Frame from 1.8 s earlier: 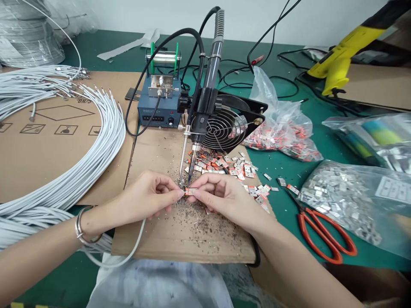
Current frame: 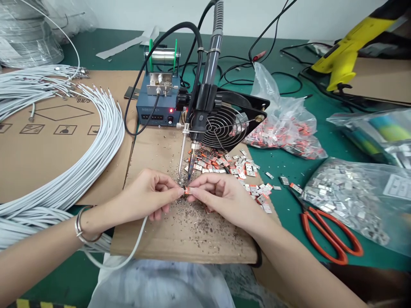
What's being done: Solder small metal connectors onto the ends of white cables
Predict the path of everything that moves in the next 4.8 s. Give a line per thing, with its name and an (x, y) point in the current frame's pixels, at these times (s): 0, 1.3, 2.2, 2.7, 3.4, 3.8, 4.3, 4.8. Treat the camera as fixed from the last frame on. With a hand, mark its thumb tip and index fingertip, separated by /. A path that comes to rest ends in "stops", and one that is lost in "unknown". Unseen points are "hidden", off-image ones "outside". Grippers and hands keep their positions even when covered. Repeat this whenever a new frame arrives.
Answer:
white cable: (137, 242) (138, 242) (138, 242) (121, 304) outside hidden hidden hidden
small metal and orange connector: (190, 191) (191, 190) (190, 191) (207, 241) (215, 300) hidden hidden hidden
left hand: (187, 191)/(181, 200) (185, 189)/(180, 199) (185, 190)/(179, 202) (198, 240)/(193, 254) outside (139, 277)/(149, 262) (60, 195)/(51, 202) unknown
right hand: (188, 190)/(189, 191) (190, 188)/(189, 188) (189, 190)/(188, 191) (208, 243)/(205, 237) outside (318, 270)/(302, 254) (312, 276)/(295, 254) (256, 286)/(242, 272)

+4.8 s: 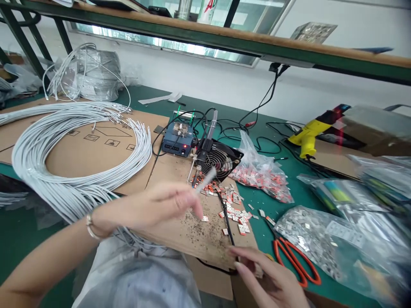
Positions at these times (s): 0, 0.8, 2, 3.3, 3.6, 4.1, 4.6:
white cable: (151, 223) (132, 244) (126, 245) (125, 239) (120, 236) (142, 245) (160, 218)
small metal and orange connector: (205, 218) (205, 218) (205, 218) (205, 218) (205, 218) (200, 221) (200, 201)
left hand: (191, 193)/(194, 216) (194, 268)/(181, 277) (186, 259)/(171, 277) (180, 252)/(171, 266) (169, 237)/(164, 248) (175, 214)/(175, 214) (190, 196)/(188, 202)
right hand: (229, 261)/(221, 251) (190, 260)/(198, 272) (181, 258)/(179, 265) (208, 234)/(211, 241) (218, 227)/(216, 222) (201, 219)/(202, 219) (199, 201)/(200, 205)

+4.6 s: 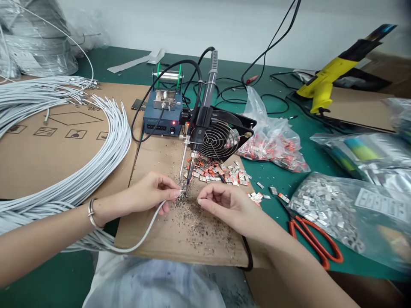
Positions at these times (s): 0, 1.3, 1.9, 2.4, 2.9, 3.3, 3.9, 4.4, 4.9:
small metal and orange connector: (198, 199) (191, 189) stops
left hand: (184, 194)/(183, 202) (183, 193)/(190, 197) (183, 193)/(186, 194) (183, 193)/(187, 192) (182, 195)/(185, 197) (186, 195)/(180, 199) (186, 194)/(181, 200) (184, 192)/(179, 196) (186, 192)/(180, 196)
right hand: (197, 201)/(200, 206) (189, 189)/(190, 189) stops

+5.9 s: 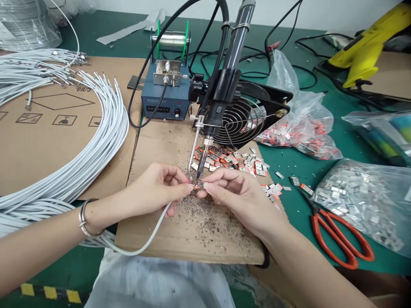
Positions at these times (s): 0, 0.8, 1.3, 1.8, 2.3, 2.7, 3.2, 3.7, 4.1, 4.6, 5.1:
white cable: (156, 230) (156, 230) (156, 230) (156, 232) (156, 233) (151, 233) stops

